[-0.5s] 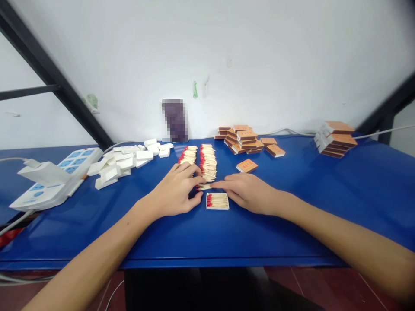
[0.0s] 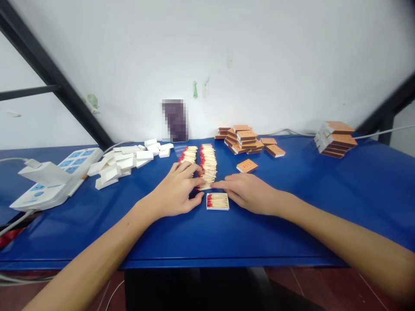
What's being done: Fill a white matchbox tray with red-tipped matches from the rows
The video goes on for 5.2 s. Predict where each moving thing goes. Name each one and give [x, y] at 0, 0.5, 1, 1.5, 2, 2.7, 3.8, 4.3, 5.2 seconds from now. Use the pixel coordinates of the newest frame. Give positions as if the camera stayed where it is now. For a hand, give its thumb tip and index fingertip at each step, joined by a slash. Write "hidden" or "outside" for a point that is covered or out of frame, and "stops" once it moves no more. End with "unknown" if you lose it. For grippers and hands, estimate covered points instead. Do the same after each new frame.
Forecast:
small bunch of red-tipped matches: [204, 187] [204, 188] [205, 188] [205, 188] [205, 188] [205, 188] [207, 189] [210, 191] [212, 193]
left hand: [202, 193]/[206, 188] [201, 194]/[208, 188] [202, 196]/[209, 190] [203, 196]/[209, 191] [203, 196]/[209, 191] [202, 194]/[209, 190] [203, 191]/[204, 192] [208, 191]/[209, 191] [213, 195]/[211, 194]

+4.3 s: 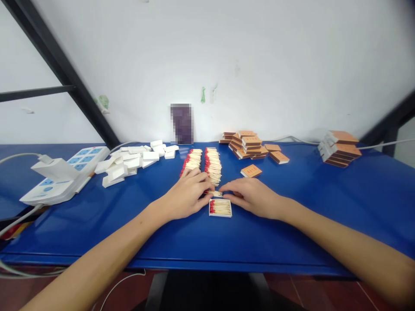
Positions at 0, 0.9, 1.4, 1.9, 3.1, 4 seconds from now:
left hand: [214, 193]/[214, 194] [218, 198]/[216, 197] [214, 198]/[212, 198] [213, 196]/[214, 199] [212, 202]/[214, 200] [214, 197]/[216, 199]

